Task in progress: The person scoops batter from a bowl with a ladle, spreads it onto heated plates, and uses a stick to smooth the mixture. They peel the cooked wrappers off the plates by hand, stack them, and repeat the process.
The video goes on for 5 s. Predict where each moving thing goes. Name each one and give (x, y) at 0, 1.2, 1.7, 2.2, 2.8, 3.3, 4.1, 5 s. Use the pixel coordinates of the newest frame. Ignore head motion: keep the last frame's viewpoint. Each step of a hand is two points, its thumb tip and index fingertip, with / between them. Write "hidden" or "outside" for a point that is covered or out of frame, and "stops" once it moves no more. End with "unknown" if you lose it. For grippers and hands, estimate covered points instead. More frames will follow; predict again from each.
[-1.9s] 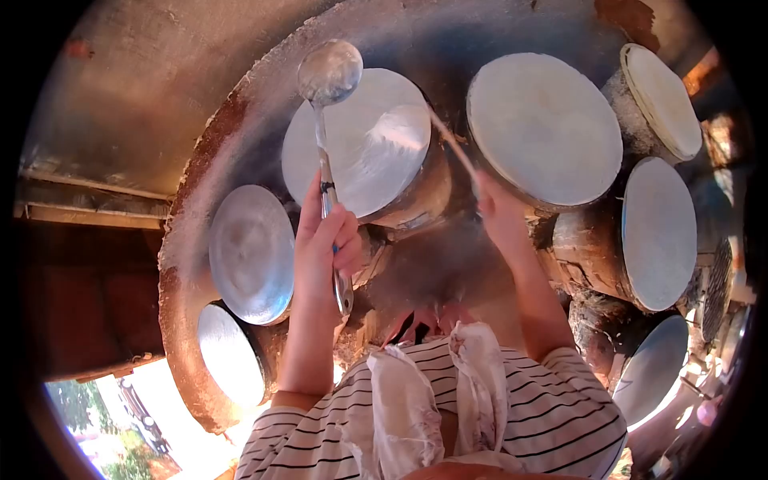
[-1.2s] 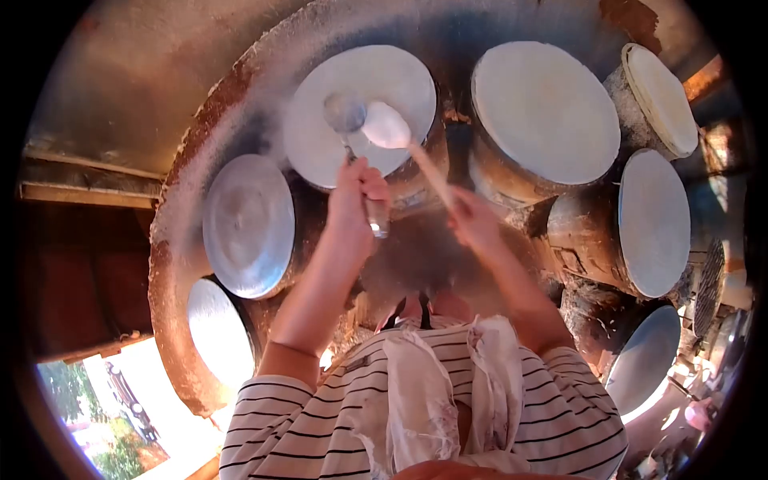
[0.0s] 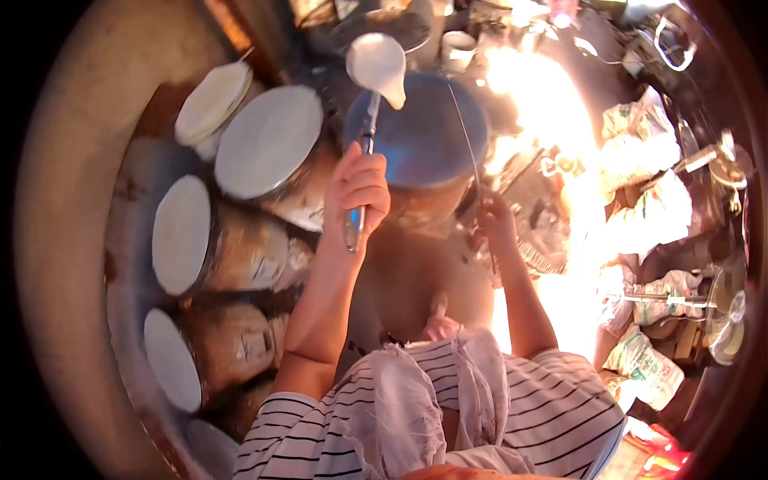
metal ladle: (366, 138) (419, 98) (392, 94) (357, 98) (367, 123) (358, 128) (370, 157) (379, 194)
long flat spreading stick: (473, 168) (473, 124) (444, 125) (445, 105) (463, 96) (467, 126) (408, 107) (442, 129)
left hand: (354, 144)/(345, 171) (421, 115)/(423, 97) (389, 115)/(393, 97) (363, 119)/(359, 101) (387, 139)/(367, 127) (380, 151)/(358, 139) (390, 185)/(368, 171) (390, 243)/(374, 217)
right hand: (477, 208)/(480, 189) (467, 168)/(470, 148) (437, 166)/(441, 150) (450, 145)/(451, 135) (484, 124)/(475, 116) (478, 142)/(469, 132) (450, 116)/(437, 113) (485, 129)/(471, 128)

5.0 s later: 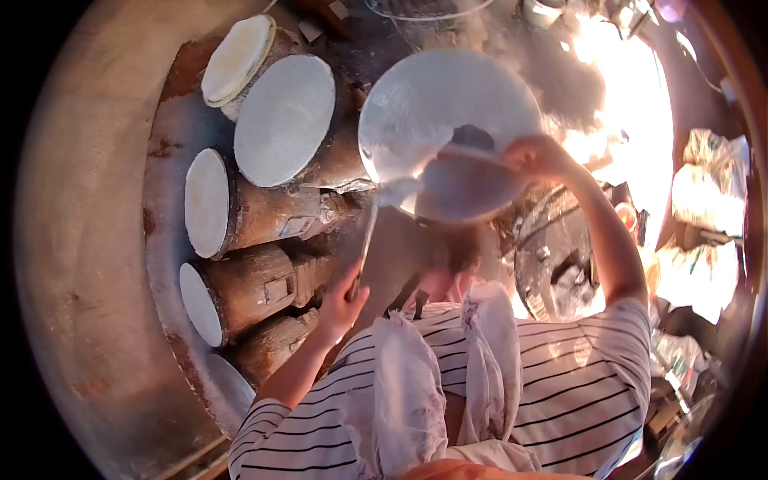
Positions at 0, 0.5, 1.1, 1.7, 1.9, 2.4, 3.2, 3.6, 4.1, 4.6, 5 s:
metal ladle: (367, 234) (345, 200) (225, 240) (251, 242) (269, 240) (349, 213) (443, 177) (390, 181) (383, 208) (405, 242) (361, 266)
long flat spreading stick: (468, 154) (460, 196) (361, 190) (417, 246) (463, 223) (503, 224) (518, 188) (481, 179) (483, 182) (413, 206) (499, 233)
left hand: (365, 293)/(356, 263) (362, 237)/(345, 199) (245, 285)/(233, 250) (265, 286)/(253, 252) (284, 290)/(272, 253) (362, 270)/(347, 226) (444, 228)/(438, 178) (397, 203)/(400, 163) (391, 213)/(388, 209) (408, 238)/(396, 257) (359, 275)/(358, 308)
right hand: (525, 168)/(508, 162) (507, 228)/(491, 217) (354, 228)/(364, 219) (407, 279)/(415, 272) (454, 253)/(460, 246) (507, 253)/(507, 241) (517, 238)/(516, 219) (507, 242)/(505, 221) (509, 237)/(507, 218) (445, 264)/(448, 247) (523, 256)/(516, 245)

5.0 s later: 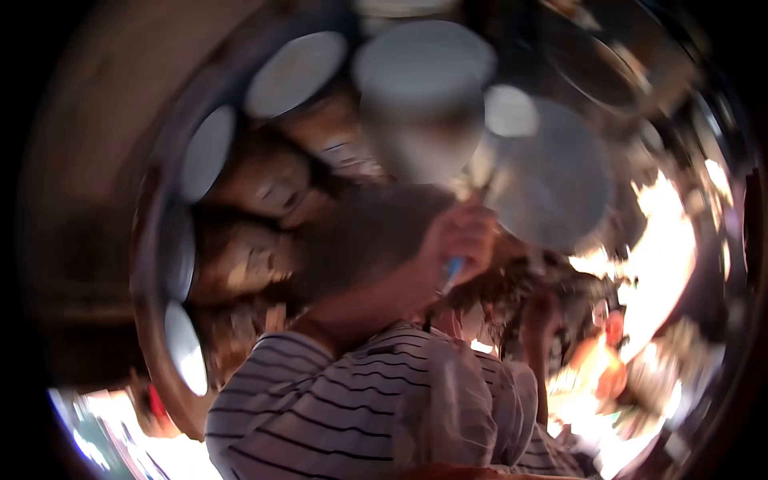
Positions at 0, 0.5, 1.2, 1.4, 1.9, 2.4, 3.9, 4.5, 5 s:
metal ladle: (486, 186) (170, 388) hidden hidden hidden hidden hidden hidden (232, 371)
long flat spreading stick: (536, 264) (342, 252) (439, 249) (520, 251) (336, 44) (308, 20) outside (325, 39) (219, 150)
thin round cooked wrapper: (295, 74) (295, 74) (295, 74) (295, 74) (295, 74) (300, 75) outside outside outside
left hand: (473, 193)/(453, 219) (180, 398)/(188, 406) (244, 310)/(246, 308) (240, 263)/(240, 260) (251, 110)/(250, 106) (247, 77)/(247, 75) outside (280, 70)/(281, 62) (233, 353)/(231, 360)
right hand: (543, 293)/(543, 282) (383, 289)/(378, 273) (435, 281)/(443, 271) (507, 292)/(511, 286) (352, 93)/(364, 92) (331, 32)/(335, 29) outside outside (253, 166)/(251, 171)

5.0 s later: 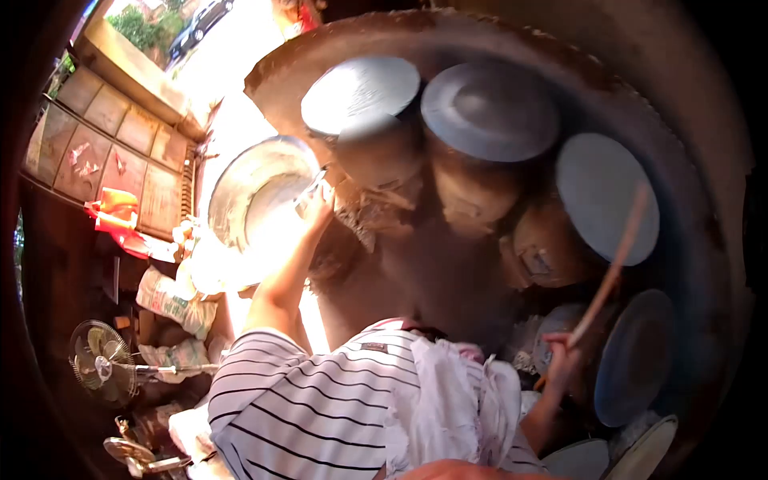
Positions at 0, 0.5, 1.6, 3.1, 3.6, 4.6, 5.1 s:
metal ladle: (312, 188) (306, 218) (271, 194) (178, 179) (193, 166) (519, 109) (499, 86)
long flat spreading stick: (606, 288) (339, 163) (298, 201) (223, 166) (252, 163) (533, 161) (534, 115)
left hand: (336, 194)/(328, 183) (313, 222)/(305, 222) (272, 198)/(274, 191) (177, 182)/(170, 196) (191, 168)/(181, 180) (520, 108)/(527, 107) (503, 93)/(509, 84)
right hand: (554, 344)/(551, 338) (375, 188)/(368, 164) (302, 207)/(306, 200) (245, 191)/(243, 180) (271, 202)/(270, 193) (500, 189)/(519, 179) (515, 152)/(523, 141)

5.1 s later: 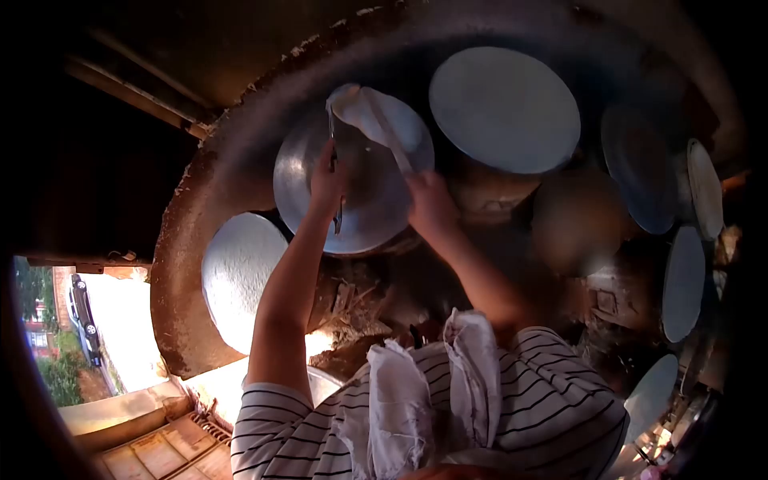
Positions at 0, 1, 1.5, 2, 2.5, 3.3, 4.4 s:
metal ladle: (334, 156) (275, 215) (273, 215) (281, 223) (268, 248) (279, 261) (234, 377)
long flat spreading stick: (394, 144) (366, 150) (337, 150) (337, 157) (343, 155) (348, 156) (353, 278)
left hand: (347, 159)/(336, 141) (272, 217)/(272, 232) (275, 227)/(268, 205) (303, 214)/(269, 218) (298, 237)/(260, 245) (310, 257)/(276, 262) (272, 391)/(230, 368)
right hand: (420, 196)/(413, 178) (400, 181)/(390, 168) (383, 163)/(369, 161) (393, 155)/(379, 154) (384, 132)/(370, 135) (382, 127)/(366, 128) (363, 299)/(365, 292)

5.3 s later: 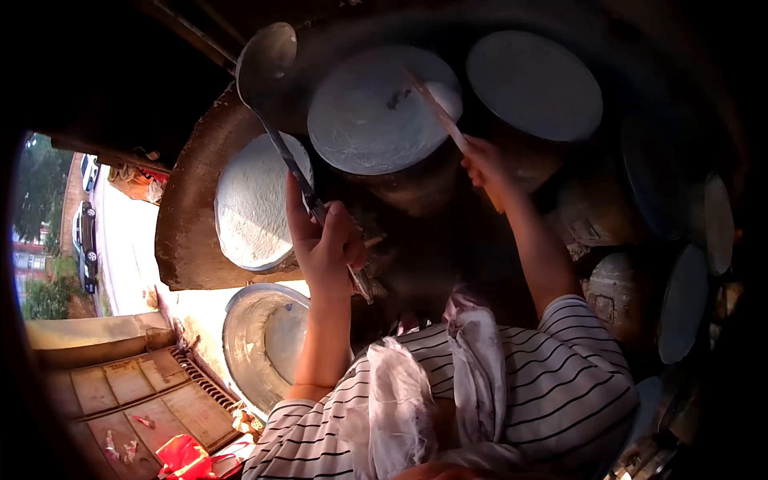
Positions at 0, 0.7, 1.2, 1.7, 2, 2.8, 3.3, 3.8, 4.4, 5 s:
metal ladle: (292, 166) (404, 81) (386, 95) (391, 136) (373, 119) (704, 215) (696, 200) (678, 163) (676, 131) (681, 118)
long flat spreading stick: (454, 132) (484, 103) (469, 98) (428, 147) (466, 112) (675, 258) (686, 227) (692, 221) (689, 197) (683, 173)
left hand: (336, 209)/(292, 173) (435, 114)/(399, 84) (385, 87)/(380, 99) (399, 127)/(395, 141) (364, 115)/(361, 134) (704, 208)/(699, 210) (699, 206)/(698, 202) (679, 171)/(682, 159) (676, 133)/(677, 128) (687, 132)/(679, 111)
right hand: (463, 145)/(460, 139) (500, 134)/(495, 117) (490, 120)/(486, 105) (451, 180)/(446, 169) (467, 141)/(465, 127) (658, 273)/(664, 268) (664, 243)/(673, 239) (673, 240)/(678, 234) (678, 222)/(681, 211) (677, 211)/(679, 197)

